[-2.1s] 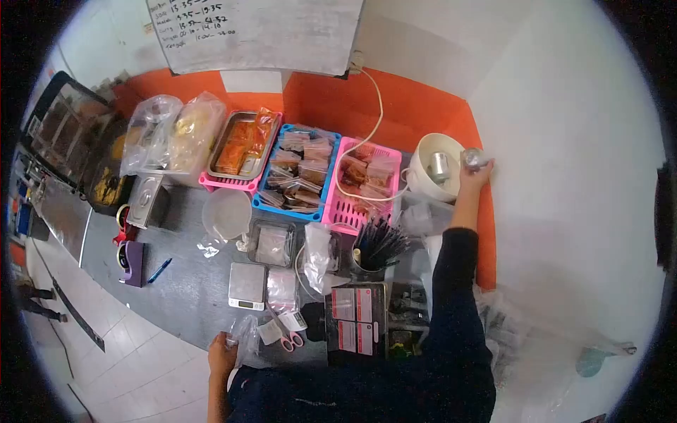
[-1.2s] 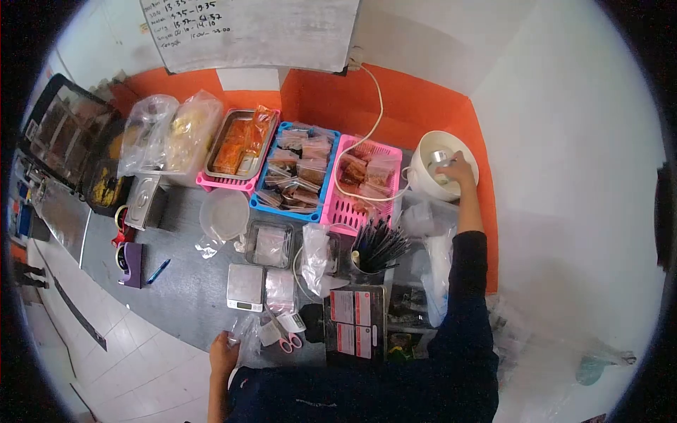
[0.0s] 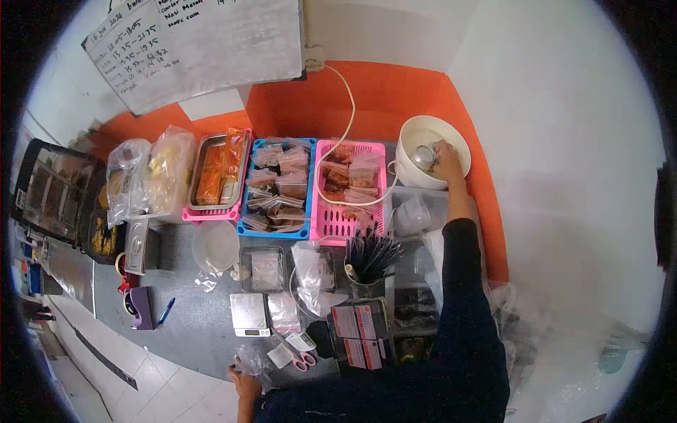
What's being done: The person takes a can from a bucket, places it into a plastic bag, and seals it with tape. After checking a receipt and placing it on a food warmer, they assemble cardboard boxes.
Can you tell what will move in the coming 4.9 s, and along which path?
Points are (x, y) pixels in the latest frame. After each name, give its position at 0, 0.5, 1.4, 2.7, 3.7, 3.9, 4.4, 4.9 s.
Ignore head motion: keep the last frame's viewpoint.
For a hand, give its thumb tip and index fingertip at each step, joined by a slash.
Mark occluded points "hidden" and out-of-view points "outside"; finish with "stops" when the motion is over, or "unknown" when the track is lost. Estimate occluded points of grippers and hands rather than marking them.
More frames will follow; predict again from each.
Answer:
silver drink can: hidden (437, 151) hidden (437, 150) (461, 134) (462, 133) (449, 138) (437, 153)
right hand: (439, 165)/(439, 149) (439, 165)/(437, 139) (442, 159)/(451, 138) (433, 162)/(437, 144) (476, 122)/(464, 116) (477, 124)/(464, 121) (444, 132)/(467, 127) (434, 161)/(438, 147)

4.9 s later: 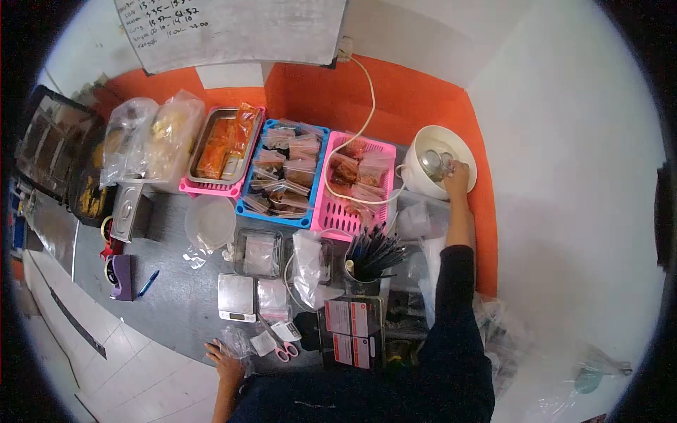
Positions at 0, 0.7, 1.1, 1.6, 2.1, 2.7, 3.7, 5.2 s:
silver drink can: (446, 165) (446, 161) (444, 162) (442, 163) (439, 164) (439, 164) (431, 156) (450, 157)
silver drink can: (431, 163) (431, 163) (434, 161) (430, 150) (473, 149) (462, 166) (433, 169) (433, 169)
right hand: (442, 173)/(448, 160) (448, 168)/(451, 153) (429, 169)/(437, 151) (420, 157)/(437, 141) (489, 138)/(477, 135) (456, 162)/(481, 155) (431, 170)/(441, 144) (461, 150)/(469, 148)

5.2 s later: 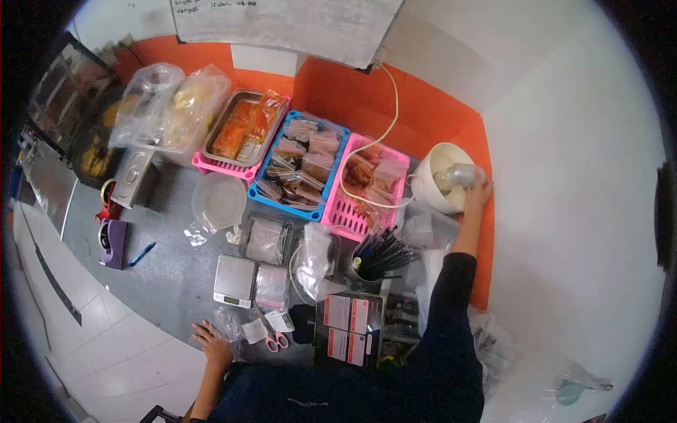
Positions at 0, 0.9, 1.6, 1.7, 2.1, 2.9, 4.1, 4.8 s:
silver drink can: (461, 176) (487, 170) (453, 168) (357, 210) (224, 299) (211, 312) (229, 320) (157, 326)
small clear plastic bag: (226, 324) (226, 324) (198, 330) (188, 307) (169, 279) stops
left hand: (225, 340)/(209, 325) (226, 338)/(206, 324) (183, 326)/(172, 311) (174, 313)/(164, 300) (156, 293)/(144, 278) (142, 281)/(134, 265) (146, 272)/(143, 262) (137, 294)/(165, 294)
right hand: (472, 170)/(479, 169) (500, 163)/(491, 157) (476, 153)/(457, 138) (388, 198)/(371, 179) (226, 297)/(226, 289) (226, 315)/(218, 305) (241, 319)/(241, 305) (152, 329)/(184, 324)

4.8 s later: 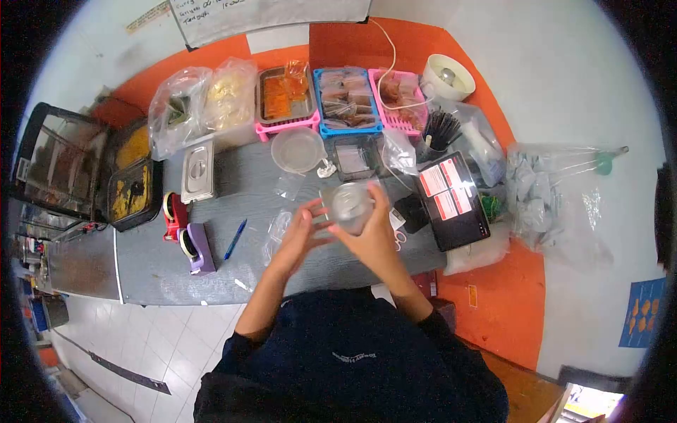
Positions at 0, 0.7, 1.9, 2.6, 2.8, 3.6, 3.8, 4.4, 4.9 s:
silver drink can: (350, 206) (349, 253) (355, 272) (391, 275) (406, 284) (431, 293) (429, 293) (430, 286) (431, 301)
left hand: (303, 209)/(322, 204) (282, 251)/(339, 206) (316, 254)/(357, 235) (368, 243)/(402, 261) (395, 252)/(417, 272) (428, 259)/(437, 284) (429, 264)/(434, 287) (424, 252)/(438, 279) (431, 266)/(437, 294)
right hand: (339, 223)/(379, 181) (369, 260)/(361, 258) (393, 253)/(402, 243) (414, 270)/(413, 261) (425, 287)/(429, 281) (449, 296)/(453, 290) (444, 301)/(450, 296) (446, 315)/(454, 310) (447, 308)/(450, 303)

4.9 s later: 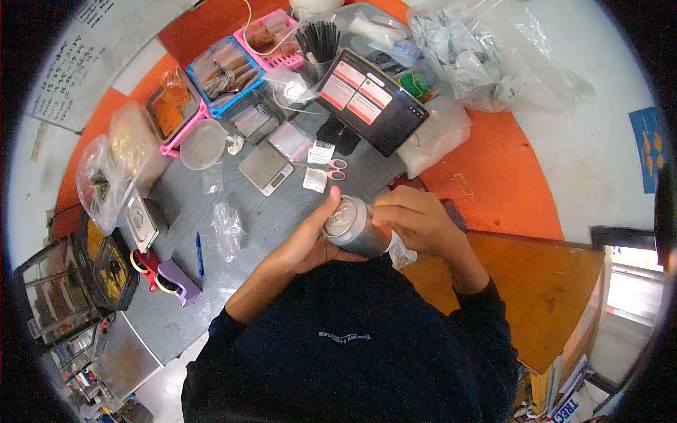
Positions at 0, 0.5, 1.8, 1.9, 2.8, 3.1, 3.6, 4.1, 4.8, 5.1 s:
silver drink can: (355, 226) (299, 200) outside outside outside outside hidden hidden hidden hidden
left hand: (331, 186)/(371, 211) (262, 177)/(304, 184) (218, 172)/(220, 173) (206, 193)/(208, 191) (240, 214)/(243, 220) (238, 219)/(241, 224) (237, 214)/(240, 218) (241, 201)/(243, 205) (246, 193)/(250, 197) (247, 194)/(252, 198)
right hand: (382, 226)/(378, 218) (452, 242)/(451, 241) outside outside outside outside outside outside outside outside

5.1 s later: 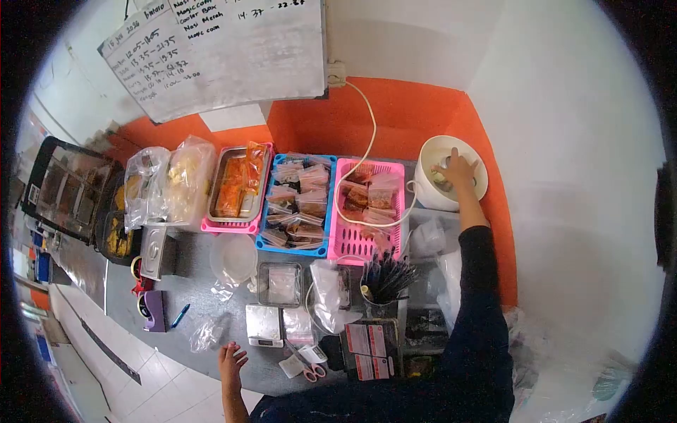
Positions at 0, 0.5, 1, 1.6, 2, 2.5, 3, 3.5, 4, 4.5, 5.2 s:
silver drink can: hidden (462, 181) (459, 182) (472, 172) (438, 172) stops
silver drink can: (441, 172) (448, 192) (448, 192) (448, 192) (448, 192) (448, 192) (448, 192) (455, 198) (455, 193) (439, 183) (454, 170)
left hand: (230, 345)/(235, 344) (233, 346)/(238, 345) (235, 349)/(240, 348) (236, 351)/(241, 350) (240, 350)/(244, 348) (240, 350)/(244, 349) (246, 359)/(231, 356) (262, 363)/(236, 356) unknown
right hand: (437, 170)/(454, 150) (452, 194)/(464, 169) (448, 192)/(468, 172) (466, 157)/(481, 156) (433, 172)/(444, 151) (446, 186)/(451, 161) (449, 182)/(457, 163) (452, 181)/(456, 173) (450, 182)/(452, 165) (438, 174)/(448, 155) (486, 143)/(477, 141)

